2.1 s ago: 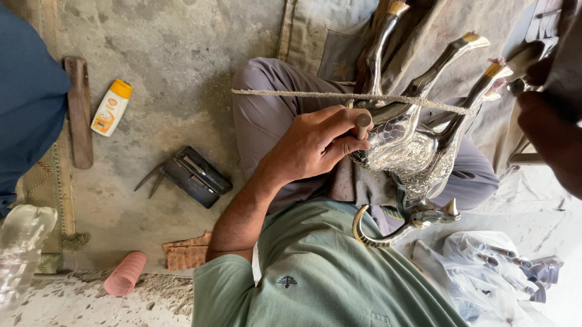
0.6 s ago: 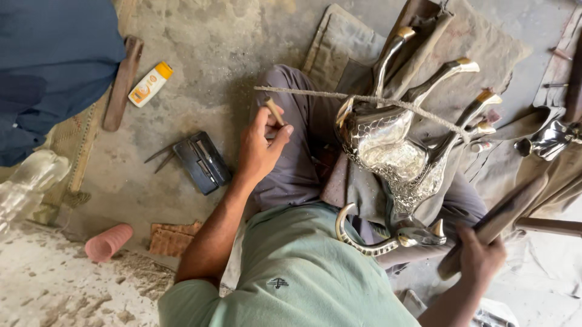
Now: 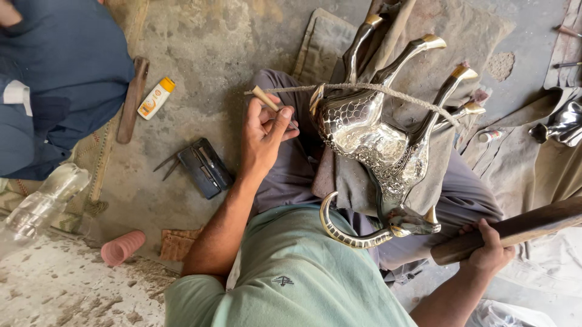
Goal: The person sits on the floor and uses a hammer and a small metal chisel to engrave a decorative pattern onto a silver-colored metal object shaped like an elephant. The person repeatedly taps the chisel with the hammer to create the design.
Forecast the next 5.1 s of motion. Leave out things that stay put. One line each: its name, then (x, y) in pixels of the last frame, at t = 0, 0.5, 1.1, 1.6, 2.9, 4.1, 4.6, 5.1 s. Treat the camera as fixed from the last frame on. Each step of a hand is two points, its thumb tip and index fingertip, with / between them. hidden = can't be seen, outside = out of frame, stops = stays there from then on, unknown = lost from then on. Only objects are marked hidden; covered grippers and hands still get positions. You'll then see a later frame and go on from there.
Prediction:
small metal chisel: (272, 105) (302, 105) hidden hidden (336, 114) (390, 130) (393, 128) (382, 118)
wooden bar hammer: (514, 231) (529, 214) (393, 74) (382, 80) (364, 73) (514, 169) (476, 143) (482, 124)
left hand: (286, 111)/(278, 100) (321, 107)/(308, 100) (328, 114)/(321, 112) (335, 120)/(325, 118) (348, 119)/(340, 115) (368, 118)/(399, 111) (365, 120)/(394, 115) (366, 127)/(383, 111)
right hand: (482, 222)/(482, 223) (490, 213)/(523, 209) (407, 54)/(389, 27) (381, 65)/(398, 53) (439, 90)/(421, 70) (462, 169)/(496, 153) (466, 168)/(501, 143) (505, 156)/(510, 140)

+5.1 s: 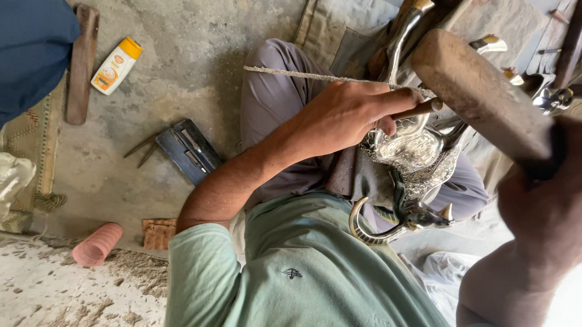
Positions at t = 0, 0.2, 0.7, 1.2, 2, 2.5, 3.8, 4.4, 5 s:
small metal chisel: (414, 111) (412, 108) (381, 91) (369, 90) (354, 114) (359, 119) (372, 115) (375, 115) (377, 116)
wooden bar hammer: (509, 123) (506, 114) (553, 95) (474, 56) (498, 97) (457, 103) (547, 61) (464, 99) (481, 85)
left hand: (391, 118)/(420, 104) (394, 120)/(418, 100) (388, 113)/(383, 90) (381, 105)/(372, 91) (367, 128)/(362, 110) (369, 127)/(367, 118) (381, 128)/(378, 113) (381, 132)/(381, 121) (382, 129)/(385, 110)
right hand: (527, 158)/(536, 142) (530, 158)/(535, 139) (520, 147)/(546, 122) (511, 75)/(511, 44) (490, 117)/(541, 84) (478, 105)/(486, 82) (472, 91)/(488, 83) (505, 101)/(498, 80) (482, 103)/(495, 92)

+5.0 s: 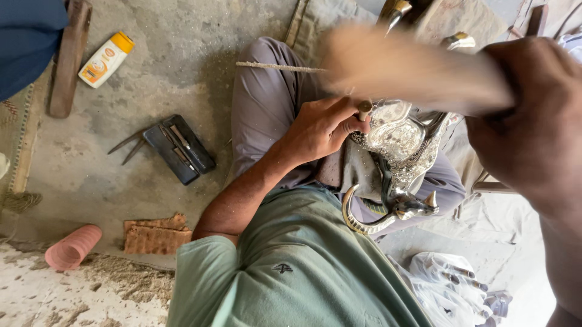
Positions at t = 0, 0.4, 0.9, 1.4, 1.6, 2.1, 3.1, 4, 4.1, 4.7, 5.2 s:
small metal chisel: (364, 113) (365, 118) (366, 107) (367, 113) (372, 109) (370, 109) (369, 116) (363, 126) (334, 111) (294, 91) (342, 69)
wooden bar hammer: (459, 82) (449, 102) (520, 66) (452, 88) (469, 79) (510, 73) (467, 85) (475, 129) (533, 113) (481, 202) (473, 203)
left hand: (368, 125)/(371, 107) (368, 127)/(368, 116) (372, 126)/(372, 106) (371, 129)/(372, 115) (371, 125)/(374, 106) (368, 127)/(371, 108) (370, 134)/(376, 111) (364, 136)/(367, 124) (347, 122)/(349, 115) (310, 100)/(297, 87) (358, 86)/(349, 51)
right hand: (461, 99)/(472, 89) (468, 108)/(488, 88) (472, 104)/(507, 86) (478, 103)/(495, 90) (468, 109)/(516, 86) (463, 107)/(497, 73) (468, 106)/(485, 89) (474, 136)/(494, 122) (489, 147)/(512, 138) (455, 194)/(453, 192) (451, 190)/(451, 193)

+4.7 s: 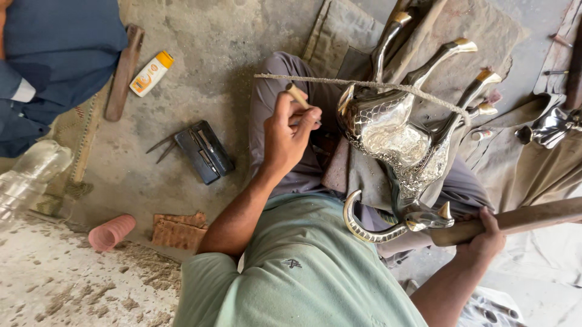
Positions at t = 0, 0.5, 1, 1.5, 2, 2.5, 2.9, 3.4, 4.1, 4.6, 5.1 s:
small metal chisel: (302, 101) (340, 79) (355, 92) (353, 98) (355, 95) (356, 96) (354, 101) (358, 105) (355, 103) (358, 105) (359, 107)
wooden bar hammer: (514, 222) (504, 222) outside (457, 74) (446, 61) (442, 67) (443, 67) (444, 73) (438, 62) (442, 68) (453, 83)
left hand: (316, 109)/(306, 98) (355, 94)/(346, 63) (368, 102)/(361, 84) (366, 105)/(356, 99) (366, 105)/(358, 95) (368, 103)/(361, 95) (369, 110)/(356, 106) (372, 111)/(360, 108) (368, 111)/(362, 95) (371, 112)/(365, 101) (371, 115)/(360, 114)
right hand: (483, 212)/(482, 210) (477, 207)/(478, 210) (539, 131)/outside (476, 70)/(470, 47) (482, 71)/(477, 34) (489, 74)/(481, 56) (482, 87)/(476, 45) (487, 98)/(485, 37) (484, 81)/(470, 43) (475, 87)/(471, 49) (487, 97)/(477, 63)

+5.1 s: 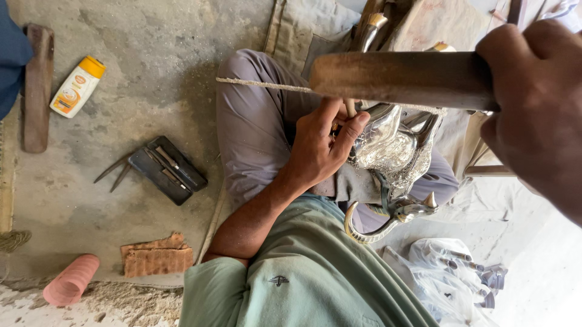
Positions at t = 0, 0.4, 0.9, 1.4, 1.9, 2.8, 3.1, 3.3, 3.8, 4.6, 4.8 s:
small metal chisel: (351, 108) (349, 111) (334, 113) (339, 115) (325, 115) (300, 115) (338, 116) (360, 121) (362, 115) (365, 114) (368, 112)
wooden bar hammer: (455, 80) (425, 74) (405, 63) (422, 84) (417, 88) (460, 188) (457, 181) (474, 183) (504, 117) (472, 118) (494, 103)
left hand: (365, 116)/(353, 115) (361, 117)/(352, 109) (351, 119)/(340, 117) (355, 122)/(346, 121) (351, 122)/(344, 119) (318, 125)/(303, 105) (353, 129)/(341, 103) (365, 133)/(362, 106) (368, 129)/(365, 104) (368, 126)/(370, 96) (369, 126)/(371, 98)
right hand: (489, 93)/(483, 61) (459, 89)/(477, 54) (452, 92)/(455, 39) (451, 82)/(447, 56) (460, 85)/(456, 61) (431, 188)/(433, 187) (429, 183)/(430, 185) (449, 188)/(477, 181) (481, 136)/(536, 109) (493, 127)/(499, 112) (486, 130)/(510, 109)

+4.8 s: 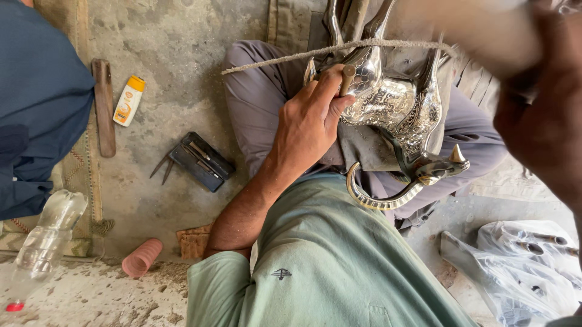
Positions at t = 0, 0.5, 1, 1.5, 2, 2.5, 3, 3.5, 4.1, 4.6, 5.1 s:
small metal chisel: (346, 83) (345, 90) (347, 93) (378, 98) (390, 113) (325, 101) (337, 109) hidden hidden (344, 109) hidden
wooden bar hammer: (505, 38) (466, 70) (481, 76) (545, 89) (509, 114) (513, 115) (466, 102) (453, 105) (447, 102) (475, 117) (431, 110)
left hand: (352, 98)/(344, 67) (355, 101)/(347, 77) (354, 106)/(348, 76) (349, 100)/(379, 81) (354, 109)/(389, 97) (338, 111)/(331, 100) (345, 112)/(338, 98) (337, 111)/(340, 93) (345, 112)/(341, 94) (349, 113)/(349, 100) (343, 113)/(343, 99)
right hand: (503, 74)/(524, 41) (507, 79)/(519, 22) (516, 90)/(515, 51) (507, 102)/(528, 89) (486, 114)/(502, 110) (502, 116)/(530, 99) (479, 88)/(478, 59) (481, 94)/(473, 60) (501, 106)/(483, 81) (462, 115)/(471, 92) (462, 107)/(465, 81)

